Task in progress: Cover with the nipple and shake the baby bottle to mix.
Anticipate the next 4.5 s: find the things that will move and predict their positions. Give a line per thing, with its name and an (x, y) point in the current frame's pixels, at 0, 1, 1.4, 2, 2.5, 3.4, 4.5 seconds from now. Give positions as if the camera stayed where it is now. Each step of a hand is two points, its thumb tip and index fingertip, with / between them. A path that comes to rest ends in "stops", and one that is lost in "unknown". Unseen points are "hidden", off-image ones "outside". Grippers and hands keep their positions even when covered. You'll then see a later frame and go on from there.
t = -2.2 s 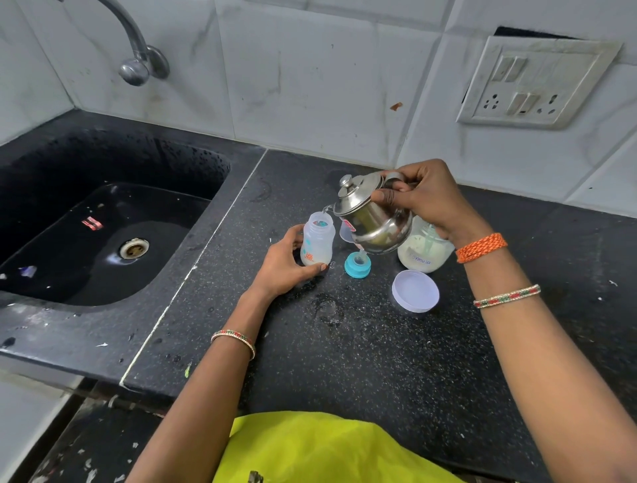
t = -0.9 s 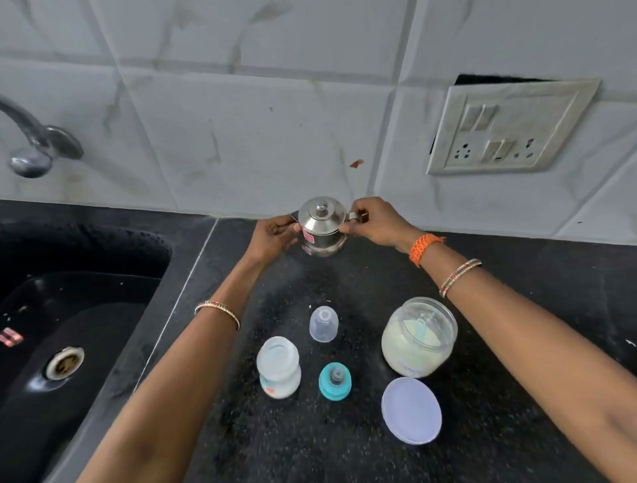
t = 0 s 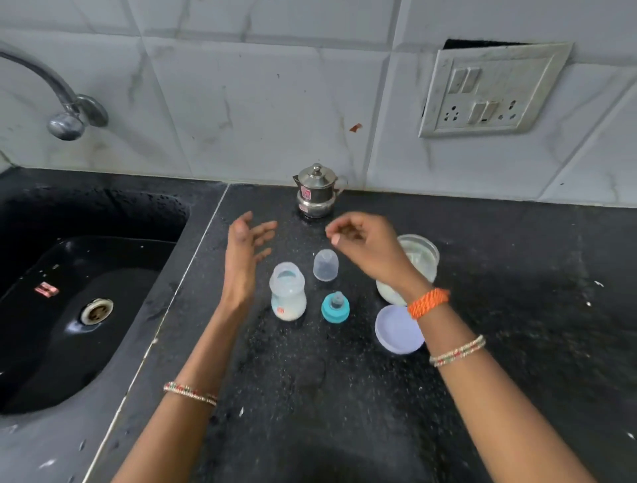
nipple with teal ring: (335, 307) (286, 257) (286, 270) (285, 271) (287, 270) (301, 221) (290, 262)
left hand: (238, 217)/(251, 211) (303, 309)/(287, 278) (302, 307)/(286, 280) (303, 310)/(288, 283) (304, 310)/(288, 283) (282, 285)/(330, 266) (300, 285)/(279, 272)
right hand: (332, 241)/(325, 231) (287, 272)/(267, 230) (291, 277)/(268, 265) (284, 289)/(260, 251) (293, 292)/(264, 266) (278, 237)/(231, 230) (296, 248)/(299, 250)

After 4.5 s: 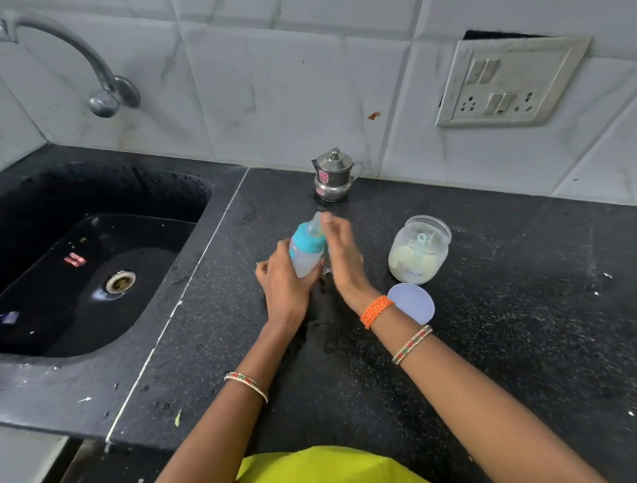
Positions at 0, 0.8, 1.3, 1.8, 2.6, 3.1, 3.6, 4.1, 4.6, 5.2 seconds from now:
translucent baby bottle: (305, 259) (296, 268) (294, 269) (298, 262) (307, 244) (400, 187) (397, 244) (401, 239) (465, 174) (449, 195)
nipple with teal ring: (310, 236) (295, 245) (294, 244) (295, 247) (323, 211) (443, 156) (422, 199) (430, 193) (529, 159) (498, 201)
clear bottle cap: hidden (319, 203) (291, 235) (291, 235) (330, 199) (469, 147) (441, 180) (451, 177) (570, 155) (531, 206)
left hand: (318, 258)/(298, 245) (310, 266)/(281, 248) (305, 268)/(286, 252) (293, 266)/(285, 254) (294, 292)/(278, 252) (304, 294)/(293, 265) (300, 294)/(291, 266) (300, 295)/(292, 267) (305, 297)/(293, 269) (305, 299)/(294, 273)
right hand: (318, 218)/(319, 224) (311, 208)/(330, 190) (283, 249)/(290, 230) (280, 246)/(293, 225) (307, 232)/(333, 193) (430, 163)/(472, 141) (415, 220)/(450, 168) (420, 221)/(410, 175) (485, 159)/(508, 141) (458, 178)/(493, 188)

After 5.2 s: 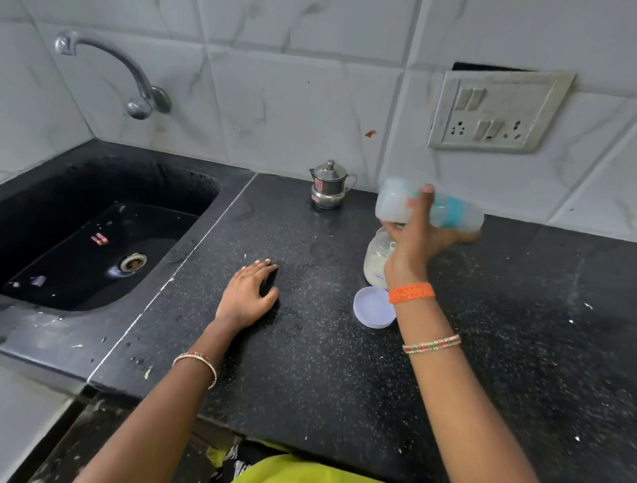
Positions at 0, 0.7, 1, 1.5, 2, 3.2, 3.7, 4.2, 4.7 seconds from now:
translucent baby bottle: (405, 203) (344, 229) (334, 244) (387, 171) (370, 176) (405, 184) (386, 201) (388, 185) (341, 230)
nipple with teal ring: (448, 212) (369, 198) (347, 197) (436, 168) (414, 130) (465, 169) (432, 197) (435, 179) (366, 194)
clear bottle cap: (469, 217) (379, 188) (352, 178) (455, 168) (434, 108) (492, 163) (451, 195) (457, 179) (379, 178)
left hand: (277, 288)/(275, 266) (274, 289)/(274, 267) (273, 290)/(274, 267) (273, 290)/(274, 266) (315, 187)/(342, 202) (288, 220)/(315, 210) (302, 224)/(327, 215) (309, 220)/(337, 233) (320, 228)/(326, 220)
right hand: (408, 187)/(450, 201) (353, 197)/(370, 188) (331, 219)/(362, 168) (400, 152)/(444, 157) (381, 148)/(417, 109) (411, 198)/(412, 175) (397, 194)/(440, 181) (399, 173)/(444, 166) (334, 211)/(382, 174)

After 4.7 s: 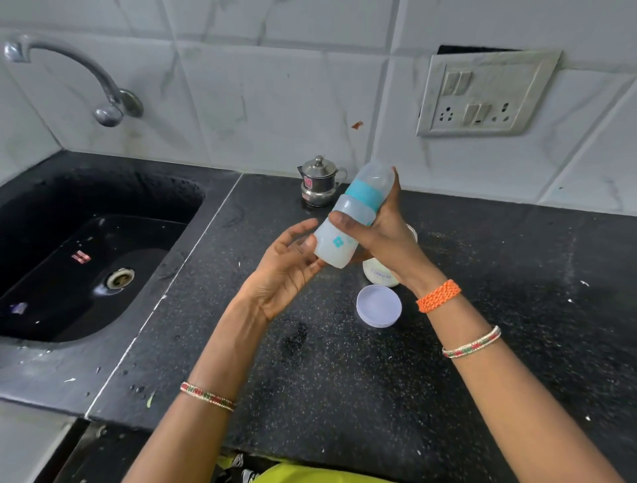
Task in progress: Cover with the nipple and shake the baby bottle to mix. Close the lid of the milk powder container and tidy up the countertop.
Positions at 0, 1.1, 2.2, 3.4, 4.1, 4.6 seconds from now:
translucent baby bottle: (341, 234) (336, 251) (319, 260) (283, 257) stops
nipple with teal ring: (364, 195) (357, 215) (326, 219) (283, 234) stops
clear bottle cap: (376, 177) (368, 197) (330, 202) (284, 221) (277, 221) (277, 221)
lavender round lid: (378, 306) (378, 306) (378, 306) (378, 306) (377, 307) (442, 254)
left hand: (321, 236)/(323, 225) (320, 242)/(337, 248) (318, 253)/(321, 238) (274, 260)/(272, 240) (325, 282)/(332, 275) (380, 280)/(357, 241)
right hand: (333, 215)/(378, 171) (360, 208)/(347, 199) (324, 226)/(320, 213) (298, 258)/(298, 240) (356, 333)/(389, 296) (439, 276)/(454, 262)

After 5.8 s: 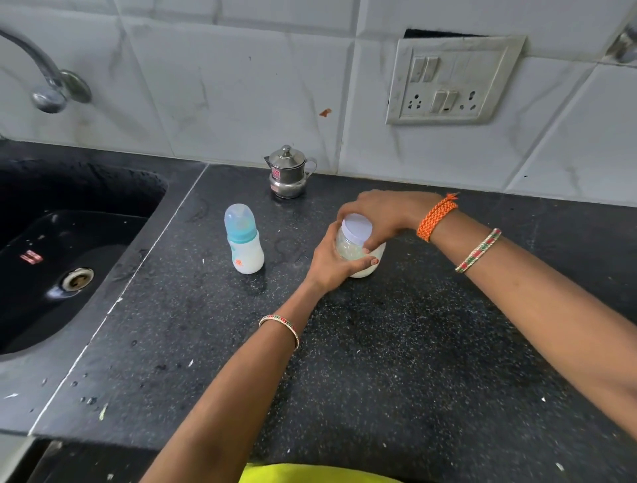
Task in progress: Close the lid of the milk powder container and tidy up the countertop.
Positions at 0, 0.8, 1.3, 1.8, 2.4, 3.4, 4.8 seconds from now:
translucent baby bottle: (246, 253) (246, 253) (246, 253) (246, 253) (246, 253) (246, 253) (319, 252)
nipple with teal ring: (241, 229) (241, 229) (241, 229) (241, 229) (241, 229) (241, 229) (322, 229)
clear bottle cap: (239, 216) (239, 216) (239, 216) (239, 216) (239, 216) (239, 216) (323, 215)
milk powder jar: (359, 250) (359, 249) (358, 250) (358, 251) (356, 250) (336, 177) (333, 183)
lavender round lid: (362, 227) (362, 226) (361, 228) (361, 229) (358, 223) (337, 154) (335, 159)
left hand: (374, 260)/(347, 222) (372, 260)/(348, 222) (372, 261)/(345, 223) (371, 262)/(346, 226) (315, 238)/(289, 204) (309, 224)/(317, 210) (255, 295)/(264, 296)
right hand: (367, 251)/(339, 214) (335, 220)/(355, 178) (371, 252)/(339, 220) (352, 245)/(343, 214) (338, 241)/(353, 204) (338, 174)/(332, 136) (315, 256)/(350, 227)

